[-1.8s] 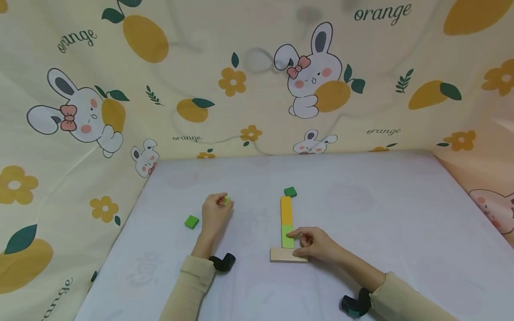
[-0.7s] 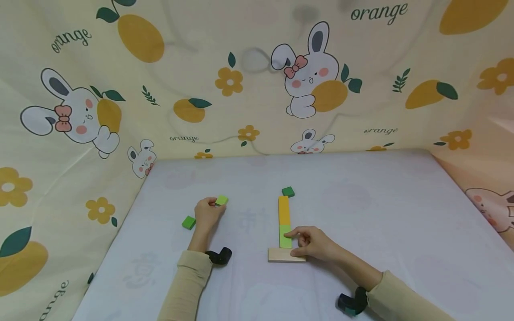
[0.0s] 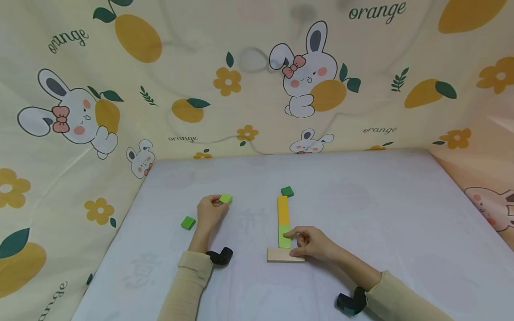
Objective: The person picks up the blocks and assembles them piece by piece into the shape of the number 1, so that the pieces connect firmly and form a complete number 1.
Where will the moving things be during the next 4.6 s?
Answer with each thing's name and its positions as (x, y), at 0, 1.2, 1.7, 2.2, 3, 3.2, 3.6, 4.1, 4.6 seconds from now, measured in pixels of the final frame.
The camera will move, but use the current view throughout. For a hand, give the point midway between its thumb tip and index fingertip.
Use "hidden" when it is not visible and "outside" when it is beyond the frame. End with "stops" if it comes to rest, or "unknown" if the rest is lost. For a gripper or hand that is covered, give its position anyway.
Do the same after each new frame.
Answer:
small light green square block: (226, 199) (246, 192) (256, 191) (266, 190) (275, 190) stops
left hand: (229, 201) (250, 194) (259, 193) (270, 191) (278, 192) stops

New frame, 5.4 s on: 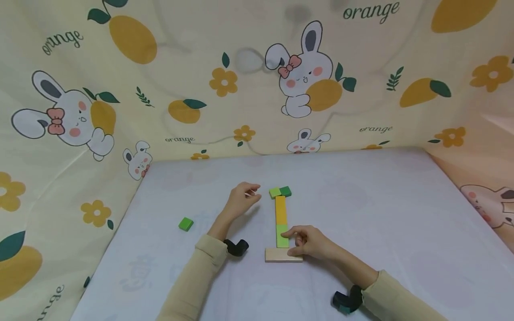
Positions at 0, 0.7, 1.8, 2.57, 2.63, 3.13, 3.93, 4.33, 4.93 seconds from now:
small medium green square block: (186, 224) (186, 224) (186, 224) (185, 223) (185, 223) (186, 222) (199, 211) (207, 207) (217, 202)
left hand: (265, 191) (239, 198) (196, 210) (189, 227) (188, 228) (188, 226) (202, 214) (208, 209) (219, 205)

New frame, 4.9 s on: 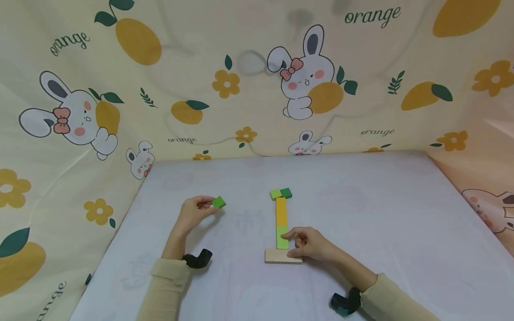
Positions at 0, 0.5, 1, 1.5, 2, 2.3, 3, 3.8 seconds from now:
small medium green square block: (218, 202) (229, 200) (239, 198) (250, 196) (254, 195) (257, 194) (265, 195) (267, 195)
left hand: (220, 205) (231, 201) (241, 200) (253, 198) (257, 196) (260, 196) (268, 197) (269, 197)

